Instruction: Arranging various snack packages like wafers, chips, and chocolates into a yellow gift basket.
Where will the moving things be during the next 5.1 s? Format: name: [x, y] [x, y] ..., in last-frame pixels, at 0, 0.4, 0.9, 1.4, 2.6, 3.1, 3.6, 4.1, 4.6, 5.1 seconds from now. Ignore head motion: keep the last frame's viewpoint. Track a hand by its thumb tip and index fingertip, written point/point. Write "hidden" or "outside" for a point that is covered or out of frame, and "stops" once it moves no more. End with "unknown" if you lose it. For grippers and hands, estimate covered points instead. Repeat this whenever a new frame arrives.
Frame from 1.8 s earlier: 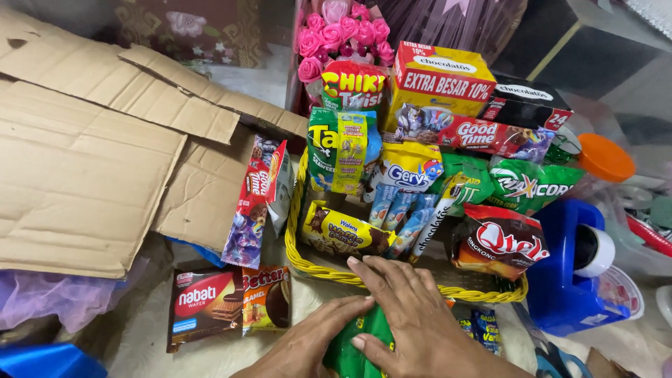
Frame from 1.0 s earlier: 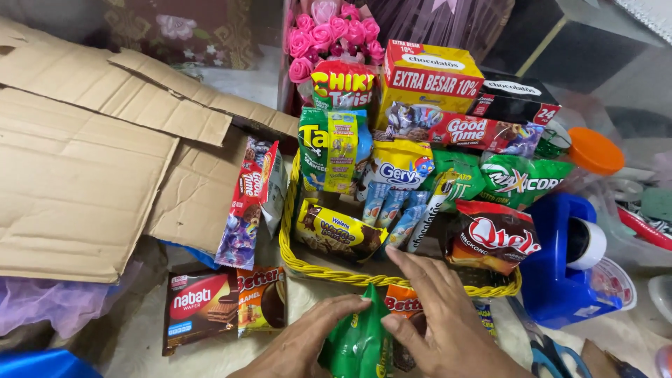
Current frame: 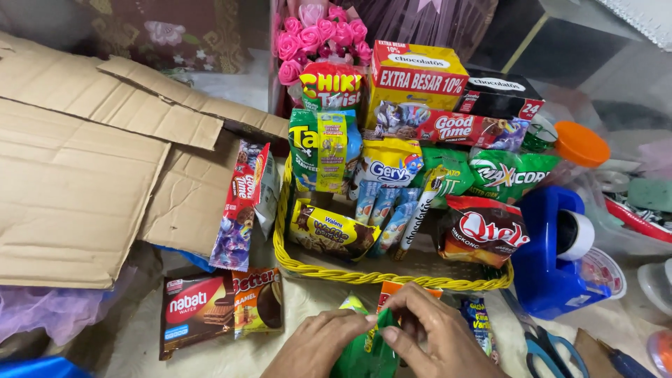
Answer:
green Chitato chip bag: [368, 347] [365, 364] outside [366, 367] [363, 374] [350, 359] [348, 359] [346, 353] [339, 358] [342, 352]
left hand: [354, 359]/[372, 322] [347, 362]/[368, 325] [356, 376]/[361, 362] outside/[360, 349] [362, 362]/[367, 332] [349, 341]/[335, 284] [349, 339]/[331, 288] outside outside outside/[340, 377]
right hand: [390, 335]/[386, 318] outside outside outside/[407, 376] outside outside outside outside outside outside

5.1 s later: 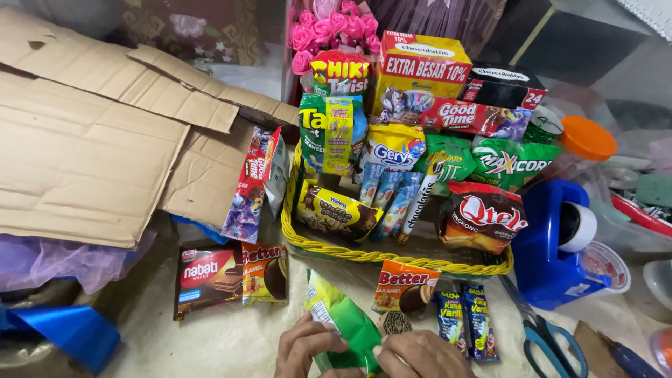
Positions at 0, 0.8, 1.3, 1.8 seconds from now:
left hand: [363, 371]/[341, 349] [358, 369]/[345, 365] [360, 370]/[336, 354] [362, 368]/[343, 350]

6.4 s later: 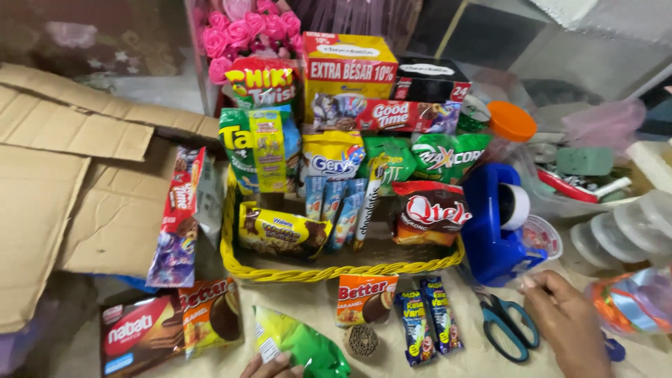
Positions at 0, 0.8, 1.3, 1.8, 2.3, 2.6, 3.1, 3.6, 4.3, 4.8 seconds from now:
green Chitato chip bag: [300, 347] [300, 338] [299, 338] [301, 334] [299, 332] [298, 333] [300, 332] [298, 333] [305, 352] [307, 349]
left hand: [297, 372]/[299, 365] [333, 377]/[331, 372] [329, 374]/[325, 374] [309, 368]/[311, 352] [315, 369]/[306, 353] [324, 369]/[307, 352] [321, 371]/[313, 352] [323, 366]/[328, 356] [280, 342]/[281, 329] [273, 324]/[276, 306]
right hand: [529, 290]/[520, 294] [337, 366]/[339, 377] [343, 364]/[345, 374] [330, 360]/[325, 363] [325, 370]/[318, 354] [332, 361]/[329, 324] [320, 370]/[314, 354] [339, 357]/[317, 337] [334, 377]/[330, 364] [332, 371]/[311, 350]

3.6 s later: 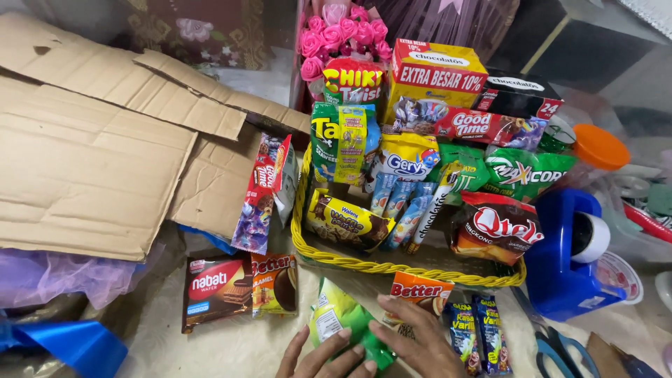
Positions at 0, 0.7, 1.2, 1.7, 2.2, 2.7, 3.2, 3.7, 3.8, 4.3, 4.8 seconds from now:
green Chitato chip bag: [348, 327] [358, 343] [358, 342] [376, 352] [374, 353] [376, 353] [384, 361] [386, 360] [389, 361] [383, 355] [375, 335]
left hand: [367, 363]/[375, 353] [338, 329]/[340, 317] [327, 313]/[330, 298] [379, 376]/[368, 314] [381, 361]/[373, 330] [381, 360]/[376, 340] [386, 366]/[391, 343] [381, 361]/[382, 354] [382, 365]/[386, 353] [385, 371]/[383, 355] [380, 374]/[369, 356]
right hand: [385, 357]/[366, 334] [380, 375]/[382, 359] [383, 366]/[365, 342] [417, 367]/[383, 317] [394, 351]/[380, 327] [384, 358]/[379, 323] [389, 359]/[382, 339] [393, 370]/[384, 356] [392, 370]/[386, 358] [392, 374]/[385, 358] [405, 367]/[397, 333]

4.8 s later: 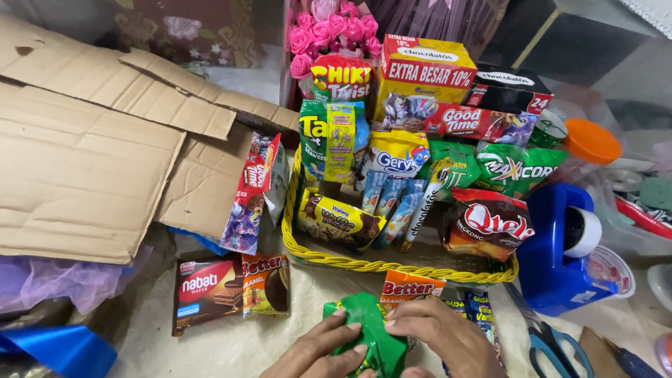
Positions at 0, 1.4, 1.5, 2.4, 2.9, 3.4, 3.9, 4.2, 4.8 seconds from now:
green Chitato chip bag: [368, 336] [355, 330] [355, 331] [363, 332] [365, 329] [363, 328] [369, 322] [360, 321] [337, 318]
left hand: [373, 375]/[361, 357] [377, 369]/[368, 358] [377, 368]/[365, 358] [388, 349]/[382, 334] [377, 355]/[385, 345] [369, 350]/[353, 327] [370, 352]/[355, 335] [355, 343]/[351, 335] [321, 331]/[319, 310]
right hand: [397, 367]/[390, 333] [392, 336]/[383, 338] [386, 338]/[381, 338] [392, 335]/[387, 329] [387, 334]/[386, 327] [382, 315]/[382, 311] [402, 331]/[396, 309] [609, 274]/[608, 265] [600, 268]/[593, 267]

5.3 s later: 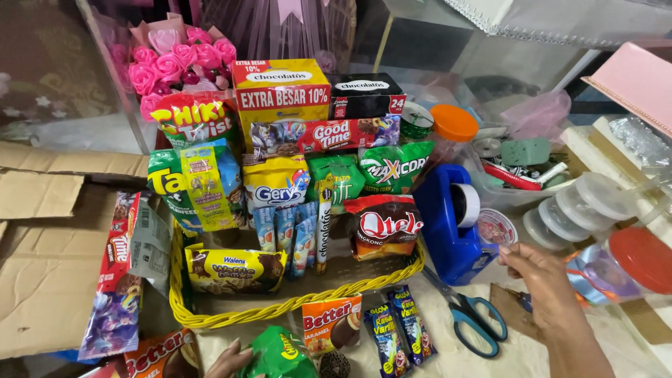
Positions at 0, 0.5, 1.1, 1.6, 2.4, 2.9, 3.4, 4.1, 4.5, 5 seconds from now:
green Chitato chip bag: [278, 356] [280, 357] [281, 362] [286, 361] [288, 365] outside outside outside [272, 374] [263, 367]
left hand: outside/[253, 357] [267, 376]/[254, 358] outside/[259, 355] outside/[265, 351] outside outside outside outside outside outside
right hand: [504, 253]/[499, 259] [497, 263]/[491, 272] [490, 263]/[483, 275] [488, 265]/[485, 279] [488, 292]/[490, 292] outside outside outside outside outside/[319, 371]

